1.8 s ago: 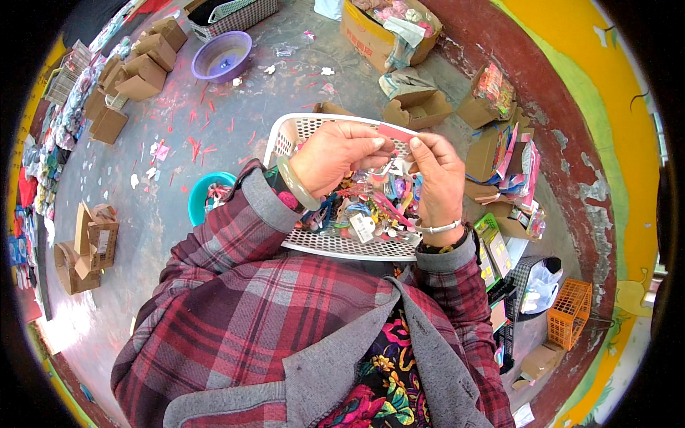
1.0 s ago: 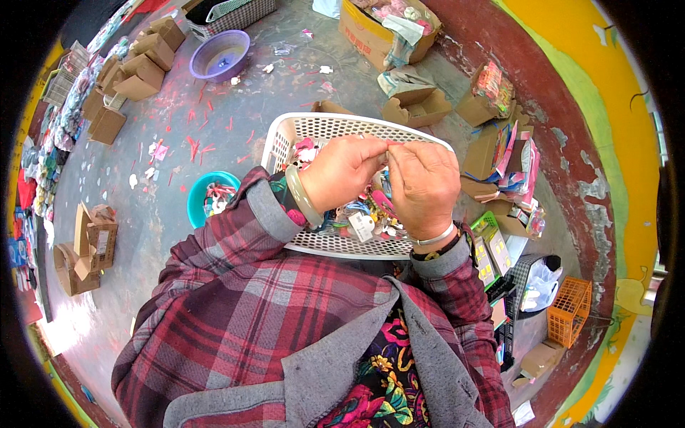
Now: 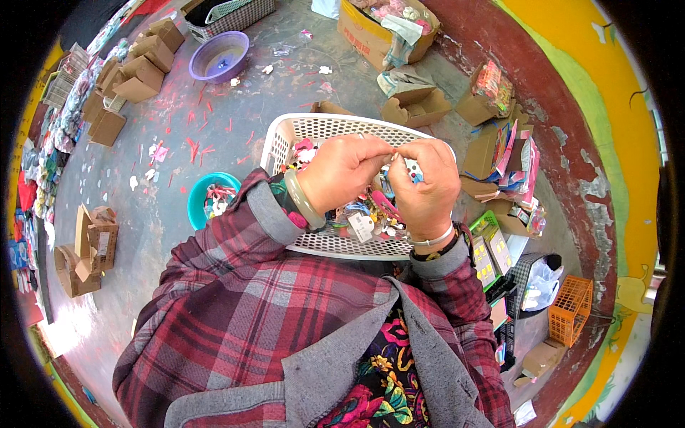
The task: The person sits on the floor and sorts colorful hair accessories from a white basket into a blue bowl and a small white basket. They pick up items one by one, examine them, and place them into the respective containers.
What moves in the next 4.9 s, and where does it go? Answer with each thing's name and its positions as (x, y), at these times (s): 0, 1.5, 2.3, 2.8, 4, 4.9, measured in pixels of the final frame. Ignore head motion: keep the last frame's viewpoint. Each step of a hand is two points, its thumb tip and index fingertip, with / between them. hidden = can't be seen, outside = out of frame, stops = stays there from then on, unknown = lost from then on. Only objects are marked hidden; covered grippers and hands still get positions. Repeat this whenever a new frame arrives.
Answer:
clear packet with pink and white hair clip: (394, 163) (383, 166) (378, 166) (379, 170) (390, 177) (388, 177)
left hand: (386, 162)/(392, 156) (369, 145)/(382, 146) (364, 146)/(378, 146) (376, 149)/(388, 153) (378, 156)/(387, 157) (380, 153)/(387, 156)
right hand: (402, 158)/(405, 153) (460, 279)/(461, 281) (466, 287)/(463, 286) (492, 209)/(488, 200) (408, 174)/(404, 162) (414, 177)/(405, 162)

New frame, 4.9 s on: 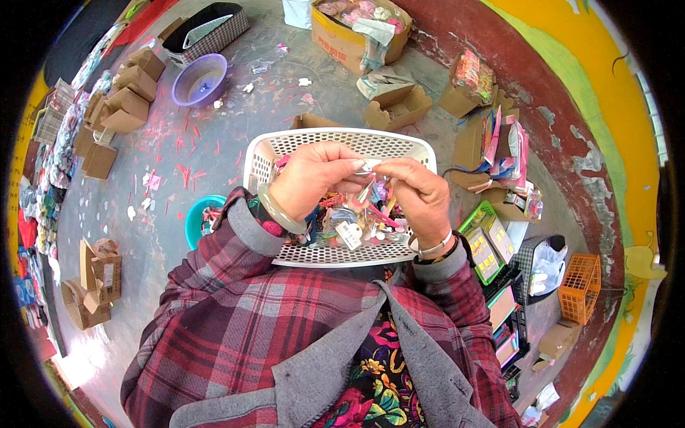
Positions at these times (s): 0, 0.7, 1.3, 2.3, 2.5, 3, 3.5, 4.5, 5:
clear packet with pink and white hair clip: (367, 184) (365, 188) (368, 187) (389, 138) (371, 147) (365, 147) (341, 127) (206, 261) (200, 272)
left hand: (356, 161)/(364, 162) (362, 168)/(367, 174) (360, 169)/(365, 174) (352, 163)/(367, 158) (357, 161)/(369, 157) (346, 152)/(360, 149) (317, 133)/(335, 130) (204, 265)/(204, 261) (191, 274)/(193, 271)
right hand: (394, 180)/(382, 167) (380, 181)/(380, 185) (382, 181)/(385, 189) (404, 170)/(393, 172) (390, 179)/(382, 181) (382, 182)/(377, 188) (356, 231)/(360, 235) (365, 267)/(362, 253) (367, 265)/(364, 251)

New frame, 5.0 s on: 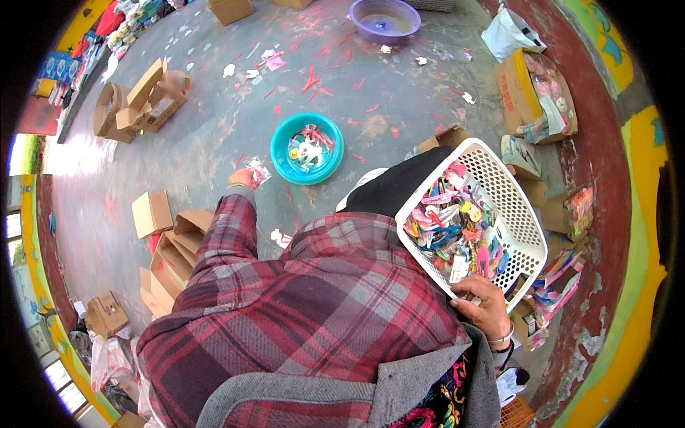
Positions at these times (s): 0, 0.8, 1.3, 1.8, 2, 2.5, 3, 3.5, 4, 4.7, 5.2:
large white perforated basket of hair accessories: (472, 225) (475, 228) (497, 246) stops
clear packet with pink and white hair clip: (257, 171) (287, 108) (549, 238) (558, 254) (545, 254) (482, 168) (436, 163) (471, 188) hidden hidden hidden
small open cardboard box: (480, 150) (480, 150) (480, 150) (480, 150) (480, 150) (480, 150) (444, 159) (477, 185) (488, 183) stops
left hand: (248, 167)/(252, 166) (286, 114)/(290, 111) (550, 235)/(551, 238) (518, 194)/(526, 192) (490, 137)/(501, 121) (461, 124)/(473, 105) (458, 129)/(475, 108) (467, 136)/(489, 116) (502, 180)/(529, 180) (534, 224)/(543, 222) (490, 246)/(489, 248)
right hand: (454, 304)/(459, 292) (452, 307)/(456, 296) (516, 288)/(511, 282) (552, 270)/(547, 265) (545, 261)/(539, 259) (491, 170)/(489, 171) (442, 191)/(446, 195) (459, 212)/(466, 214) (534, 202)/(538, 199) (480, 336)/(481, 332) (419, 313)/(415, 316)

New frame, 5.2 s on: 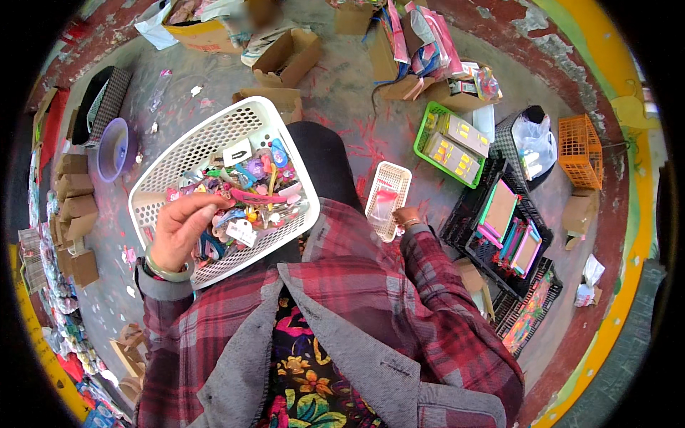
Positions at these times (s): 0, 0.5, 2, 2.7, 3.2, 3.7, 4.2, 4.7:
small white basket: (387, 199) (387, 200) (502, 218) (489, 225) (461, 244) (452, 254) (440, 252) (440, 252)
black crate with colorful drawing boards: (499, 227) (499, 227) (499, 227) (508, 237) (490, 259) (474, 266) stops
left hand: (212, 210)/(225, 202) (205, 194)/(219, 191) (205, 187)/(216, 188) (207, 189)/(219, 190) (213, 194)/(224, 193) (214, 202)/(224, 200) (218, 208)/(227, 205) (218, 210)/(228, 206)
right hand: (393, 214)/(394, 219) (393, 216)/(401, 214) (483, 222)/(478, 224) (452, 247)/(453, 250) (415, 266)/(416, 268) (415, 269)/(418, 270) (439, 239)/(436, 240) (444, 248)/(445, 248)

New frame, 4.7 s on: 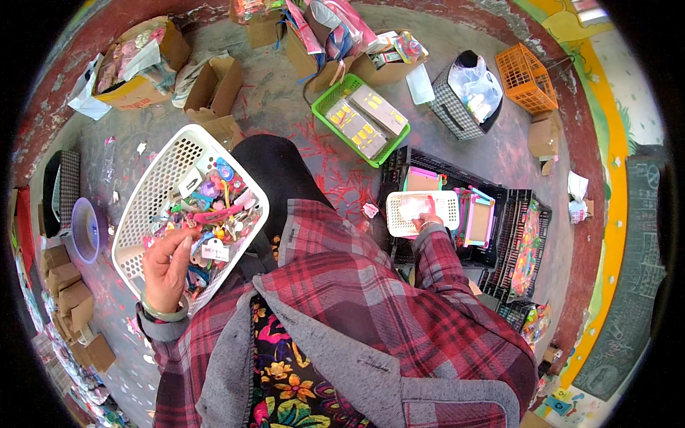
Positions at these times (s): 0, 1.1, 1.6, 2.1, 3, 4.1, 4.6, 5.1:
clear plastic bag with red strip: hidden (369, 88) (173, 195) (147, 209) (141, 217) (151, 200) (164, 205) (169, 204)
left hand: (187, 239)/(195, 234) (184, 241)/(192, 233) (175, 237)/(184, 223) (152, 230)/(168, 220) (156, 236)/(166, 229) (146, 210)/(159, 206) (153, 216)/(160, 202) (160, 217)/(164, 201)
right hand: (422, 213)/(422, 213) (361, 113)/(359, 116) (182, 218)/(193, 215) (334, 112)/(326, 115) (439, 195)/(437, 201) (150, 176)/(152, 185) (167, 185)/(165, 186) (167, 193)/(165, 191)

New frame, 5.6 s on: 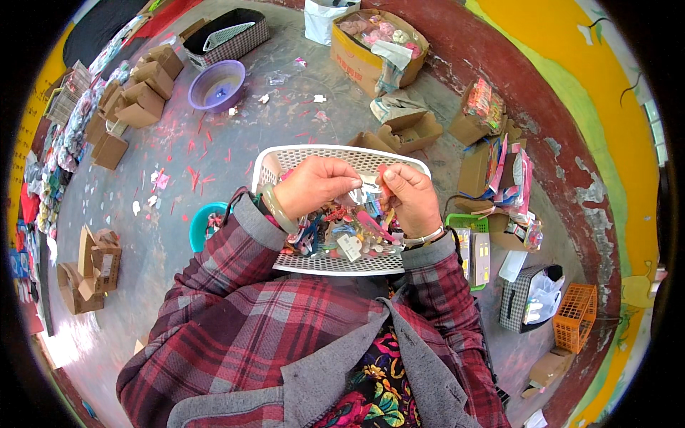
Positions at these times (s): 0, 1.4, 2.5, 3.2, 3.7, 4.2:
clear plastic bag with red strip: (368, 187) (386, 185) (382, 193) (382, 204) (381, 205) (379, 212)
left hand: (356, 185)/(362, 184) (337, 177)/(360, 165) (363, 199)/(369, 200) (346, 208)/(363, 202) (364, 208)/(379, 202) (368, 215)/(381, 211)
right hand: (388, 174)/(380, 180) (396, 180)/(392, 182) (402, 186)/(396, 174) (396, 203)/(395, 197) (395, 206)/(391, 201) (391, 213)/(389, 208)

